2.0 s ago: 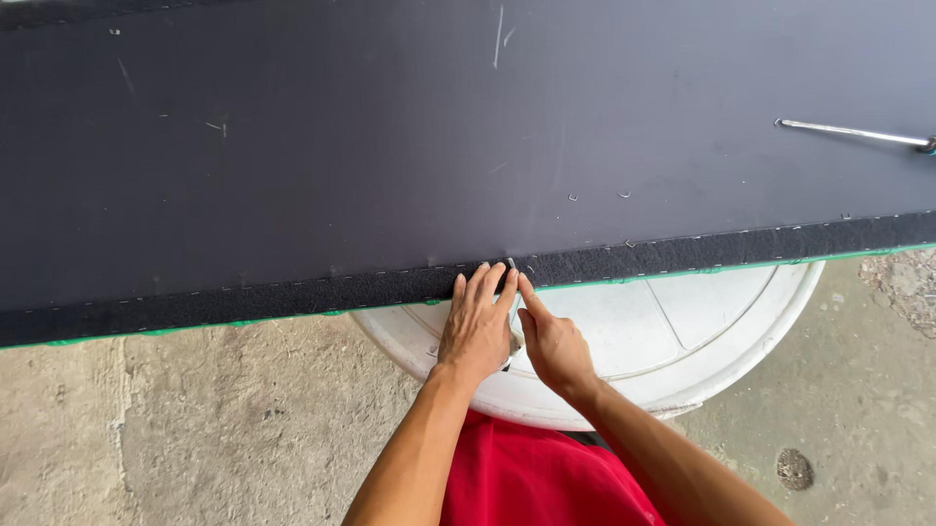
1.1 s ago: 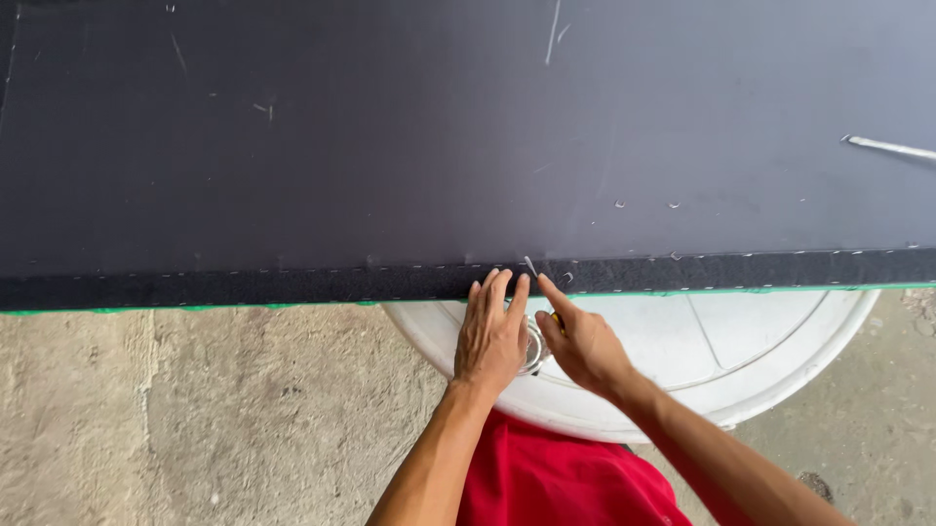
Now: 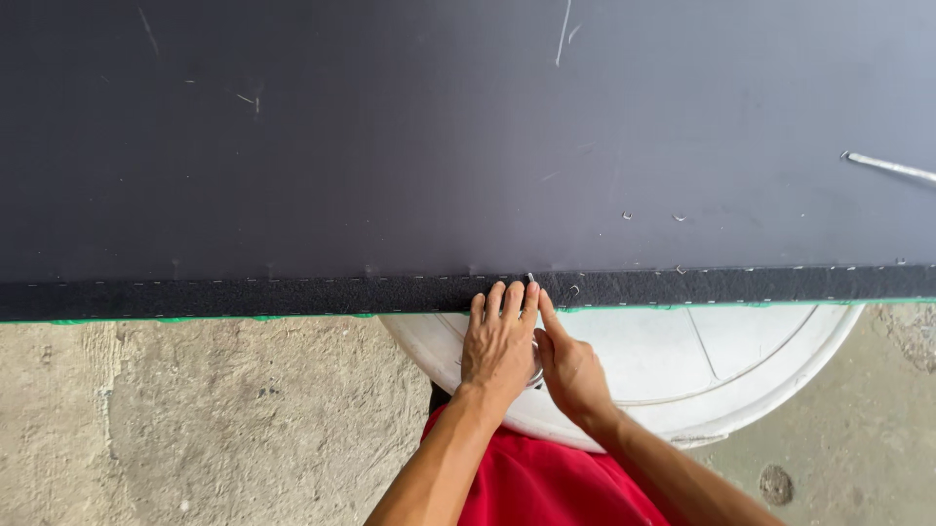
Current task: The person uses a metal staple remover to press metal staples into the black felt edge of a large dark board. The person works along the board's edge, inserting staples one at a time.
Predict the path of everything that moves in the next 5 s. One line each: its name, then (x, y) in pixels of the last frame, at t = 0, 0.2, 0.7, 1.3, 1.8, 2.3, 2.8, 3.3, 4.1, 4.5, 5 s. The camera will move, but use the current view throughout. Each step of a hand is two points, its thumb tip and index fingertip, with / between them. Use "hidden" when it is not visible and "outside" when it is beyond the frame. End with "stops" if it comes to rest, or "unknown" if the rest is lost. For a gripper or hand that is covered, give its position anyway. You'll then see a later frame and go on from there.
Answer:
metal staple remover with yellow and black handle: (538, 297) (539, 301) (540, 299) (538, 293) (535, 294) (557, 254) (529, 316) (538, 329) (537, 305) (541, 320) (531, 318)
left hand: (525, 331)/(529, 285) (521, 332)/(532, 287) (518, 328)/(529, 280) (518, 327)/(533, 279) (523, 328)/(523, 283) (512, 329)/(508, 292) (505, 334)/(514, 287) (512, 329)/(511, 283) (517, 327)/(514, 277) (505, 335)/(512, 284) (501, 329)/(507, 281)
right hand: (538, 340)/(544, 293) (541, 338)/(544, 292) (544, 326)/(544, 287) (543, 334)/(547, 289) (527, 323)/(537, 274) (561, 268)/(554, 236) (536, 333)/(527, 298) (546, 360)/(540, 307) (561, 320)/(537, 299) (553, 347)/(530, 298) (541, 342)/(524, 295)

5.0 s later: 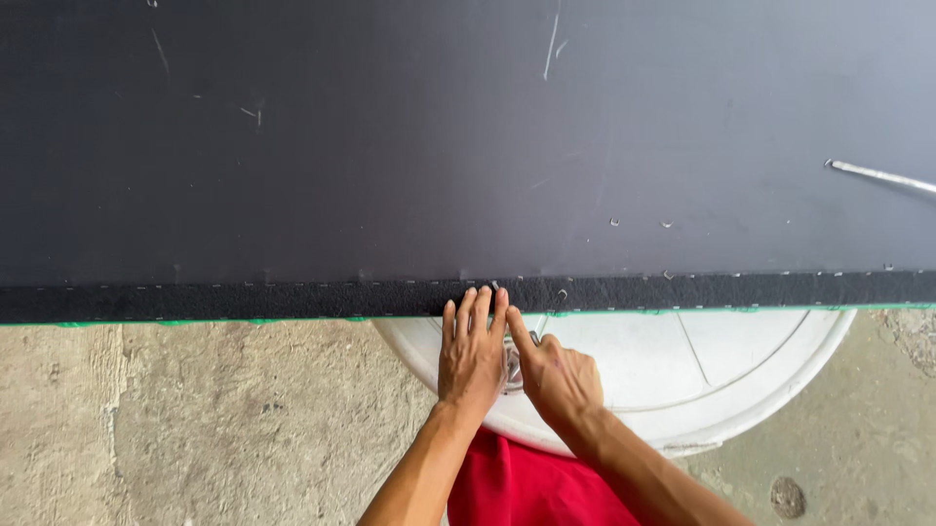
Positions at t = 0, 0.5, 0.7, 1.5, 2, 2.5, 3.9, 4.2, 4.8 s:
metal staple remover with yellow and black handle: (524, 326) (524, 322) (523, 318) (525, 327) (519, 321) (503, 327) (508, 328) (506, 326) (497, 323)
left hand: (494, 338)/(499, 290) (498, 339)/(501, 291) (499, 338)/(503, 289) (500, 346)/(500, 296) (500, 340)/(499, 292) (491, 340)/(496, 298) (490, 341)/(494, 295) (477, 331)/(475, 293) (476, 334)/(476, 297)
right hand: (533, 349)/(516, 303) (524, 352)/(518, 306) (526, 351)/(516, 301) (529, 351)/(516, 299) (529, 345)/(518, 303) (502, 348)/(507, 309) (498, 342)/(500, 306) (509, 331)/(505, 313) (501, 335)/(492, 309)

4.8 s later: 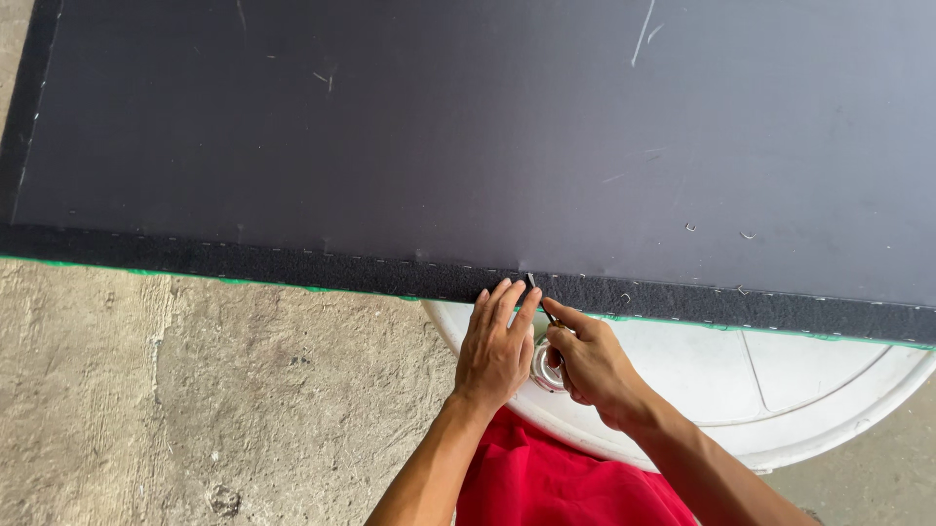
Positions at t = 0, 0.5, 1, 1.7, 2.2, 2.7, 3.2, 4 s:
metal staple remover with yellow and black handle: (551, 317) (557, 314) (554, 312) (550, 307) (537, 307) (544, 310) (537, 310) (535, 307)
right hand: (556, 330)/(547, 301) (562, 315)/(549, 294) (549, 315)/(549, 295) (552, 320)/(551, 295) (537, 328)/(545, 294) (540, 316)/(543, 298) (533, 334)/(545, 298) (538, 330)/(535, 291)

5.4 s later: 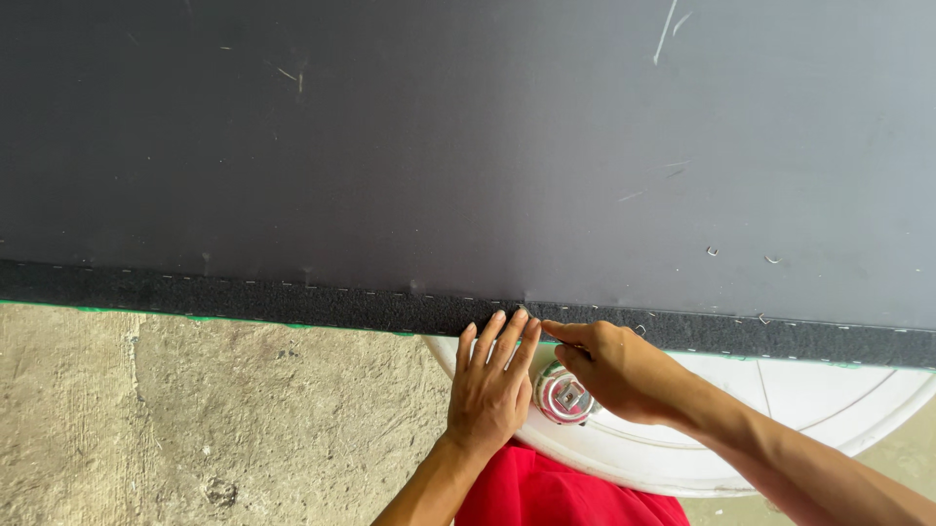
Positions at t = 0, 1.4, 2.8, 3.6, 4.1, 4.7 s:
metal staple remover with yellow and black handle: (556, 338) (557, 343) (557, 341) (550, 338) (546, 354) (528, 353)
left hand: (523, 367)/(531, 320) (529, 370)/(530, 323) (544, 311)/(490, 311) (536, 309)/(498, 315) (534, 310)/(491, 314) (515, 317)/(501, 314)
right hand: (559, 346)/(543, 319) (550, 344)/(535, 315) (566, 353)/(550, 321) (559, 375)/(552, 329) (537, 382)/(545, 333) (530, 370)/(525, 334)

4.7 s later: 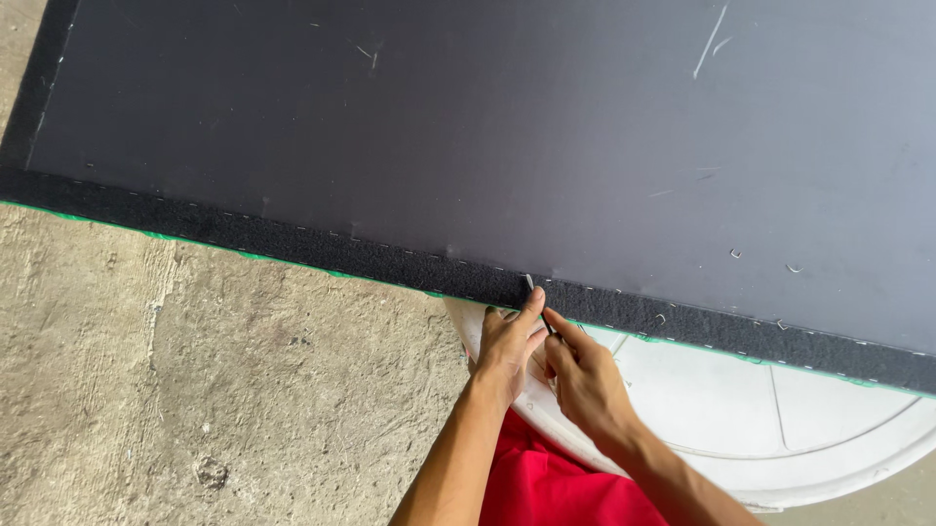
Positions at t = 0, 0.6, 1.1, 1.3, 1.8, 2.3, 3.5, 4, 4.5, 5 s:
metal staple remover with yellow and black handle: (548, 323) (557, 315) (541, 313) (539, 320) (550, 313) (536, 322) (539, 314) (519, 311) (521, 312) (509, 311)
left hand: (538, 292)/(523, 297) (537, 285)/(521, 285) (532, 278)/(530, 279) (533, 284)/(532, 283) (534, 280)/(528, 280) (530, 280)/(534, 285) (527, 282)/(526, 284) (512, 282)/(473, 285) (511, 279)/(478, 277) (502, 272)/(470, 280)
right hand: (550, 336)/(546, 308) (568, 324)/(552, 303) (544, 321)/(534, 298) (535, 334)/(537, 301) (557, 317)/(552, 302) (531, 342)/(542, 305) (545, 323)/(539, 289) (520, 322)/(513, 290) (520, 318)/(516, 292) (506, 332)/(515, 293)

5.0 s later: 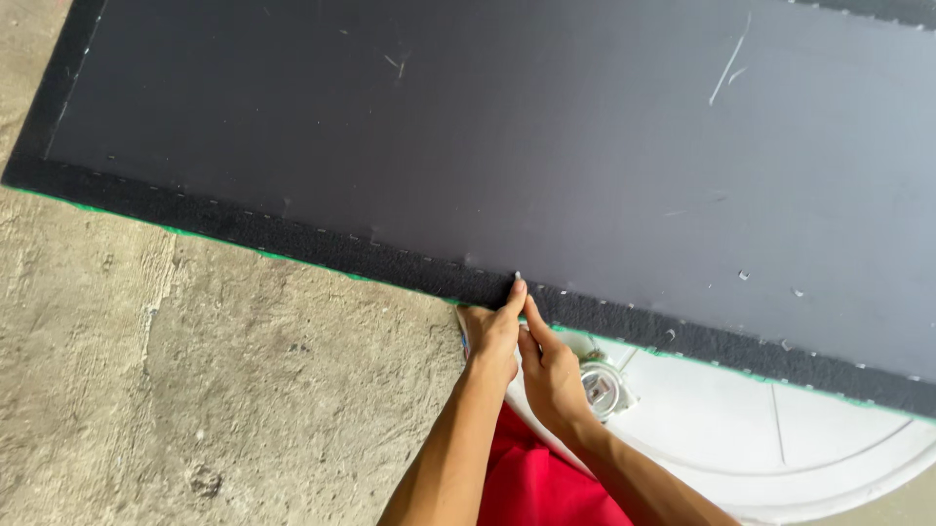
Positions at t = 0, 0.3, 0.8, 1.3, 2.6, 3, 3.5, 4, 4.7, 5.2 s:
metal staple remover with yellow and black handle: (526, 320) (540, 314) (526, 327) (537, 314) (525, 311) (525, 318) (523, 311) (533, 313) (502, 317) (494, 303)
left hand: (520, 281)/(485, 289) (527, 284)/(483, 288) (520, 285)/(481, 280) (524, 284)/(483, 289) (520, 274)/(498, 274) (520, 285)/(484, 279) (516, 279)/(474, 284) (501, 285)/(489, 288) (486, 285)/(468, 288) (486, 285)/(477, 288)
right hand: (524, 341)/(532, 303) (540, 328)/(539, 290) (524, 336)/(533, 296) (541, 332)/(538, 295) (516, 327)/(524, 294) (518, 337)/(529, 294) (520, 325)/(529, 285) (524, 331)/(535, 289) (502, 333)/(501, 301) (499, 308)/(499, 286)

